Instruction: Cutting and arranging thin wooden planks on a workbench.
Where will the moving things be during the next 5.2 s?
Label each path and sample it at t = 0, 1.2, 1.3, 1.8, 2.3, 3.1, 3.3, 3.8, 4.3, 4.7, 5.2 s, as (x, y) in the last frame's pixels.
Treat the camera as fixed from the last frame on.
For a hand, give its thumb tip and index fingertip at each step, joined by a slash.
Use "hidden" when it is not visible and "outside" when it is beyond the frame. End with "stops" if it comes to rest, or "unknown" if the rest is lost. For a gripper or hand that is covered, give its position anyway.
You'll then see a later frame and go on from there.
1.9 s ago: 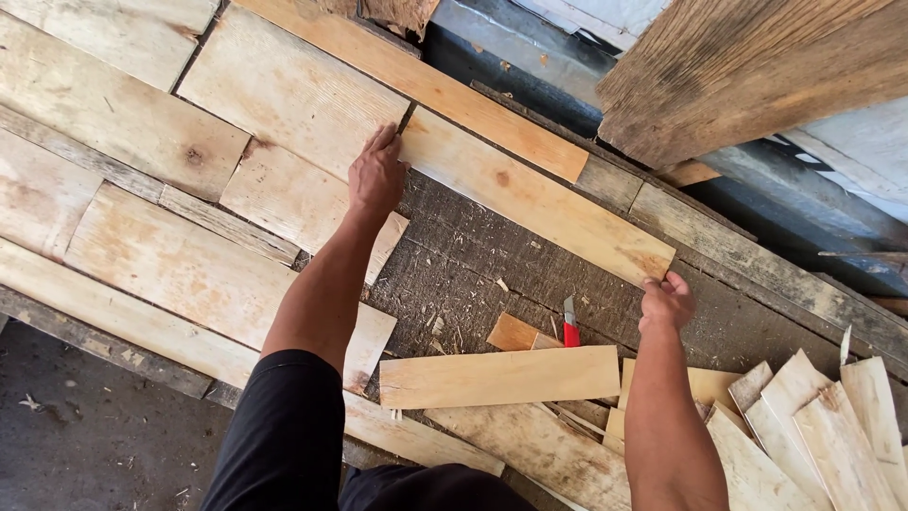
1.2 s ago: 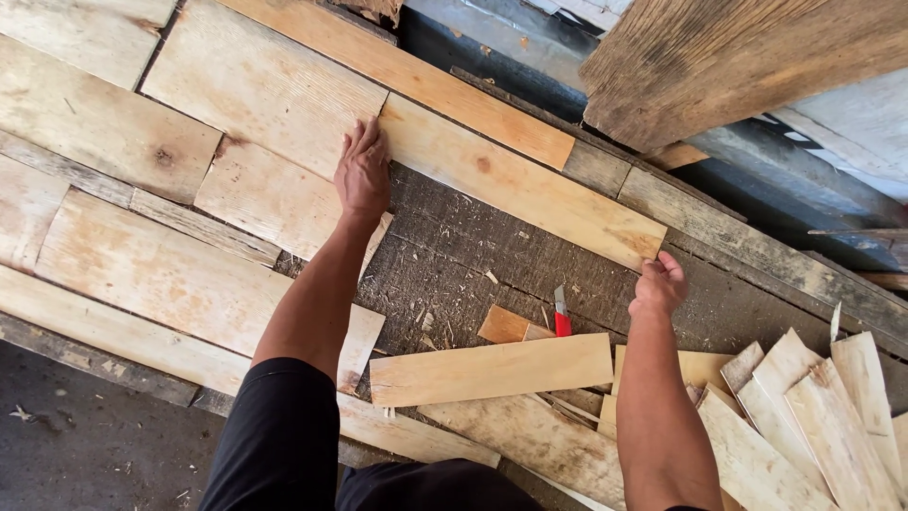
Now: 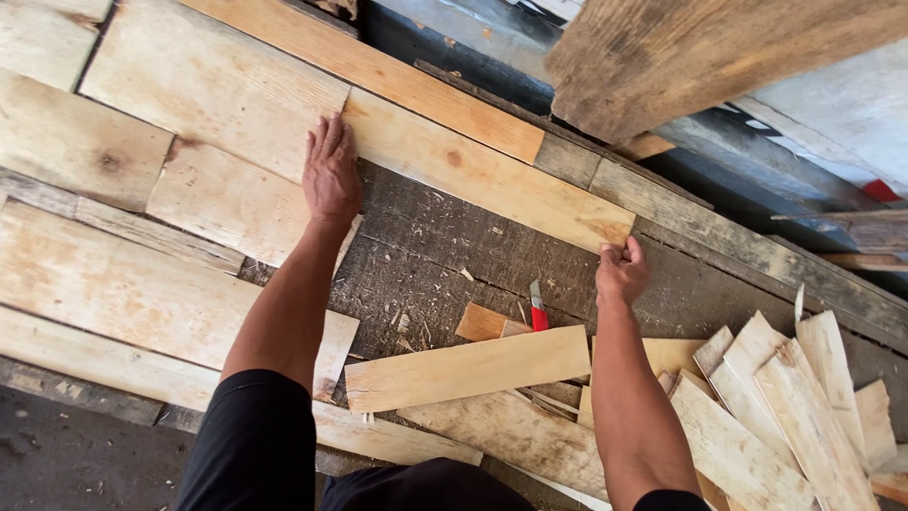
left hand: (348, 147)/(348, 122) (305, 178)/(239, 159) (304, 178)/(253, 158) (302, 176)/(262, 164) (300, 175)/(261, 165) (320, 125)/(280, 97) (331, 103)/(313, 62) (323, 93)/(304, 54) (320, 93)/(304, 59) (329, 97)/(302, 64) (340, 110)/(299, 59)
right hand: (607, 246)/(629, 238) (585, 244)/(624, 232) (584, 245)/(622, 233) (585, 245)/(623, 232) (583, 244)/(621, 230) (584, 243)/(630, 224) (584, 246)/(624, 228) (585, 246)/(627, 229) (585, 248)/(626, 232) stops

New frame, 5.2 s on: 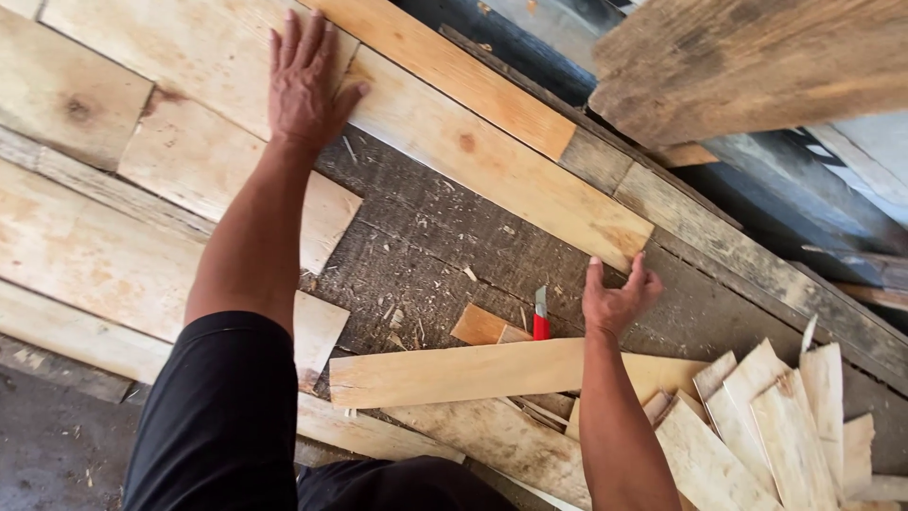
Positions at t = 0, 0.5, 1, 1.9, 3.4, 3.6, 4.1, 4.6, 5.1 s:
plain yellowish thin plank: (461, 372) (461, 372) (461, 372) (440, 379) (442, 196) stops
red utility knife: (541, 319) (541, 319) (541, 319) (541, 319) (541, 319) (541, 319) (533, 324) (535, 362) (527, 342)
left hand: (369, 82)/(329, 17) (373, 83)/(329, 23) (350, 95)/(295, 32) (314, 362)/(309, 344) (343, 170)/(332, 142) (344, 170)/(336, 143) (351, 167)/(337, 139) (339, 167)/(330, 141) (417, 259)/(436, 249)
right hand: (596, 264)/(643, 256) (593, 268)/(642, 260) (604, 256)/(672, 250) (546, 404)/(561, 340) (510, 272)/(566, 236) (510, 276)/(565, 242) (518, 320)/(539, 308) (507, 335)/(540, 303) (518, 344)/(537, 329)

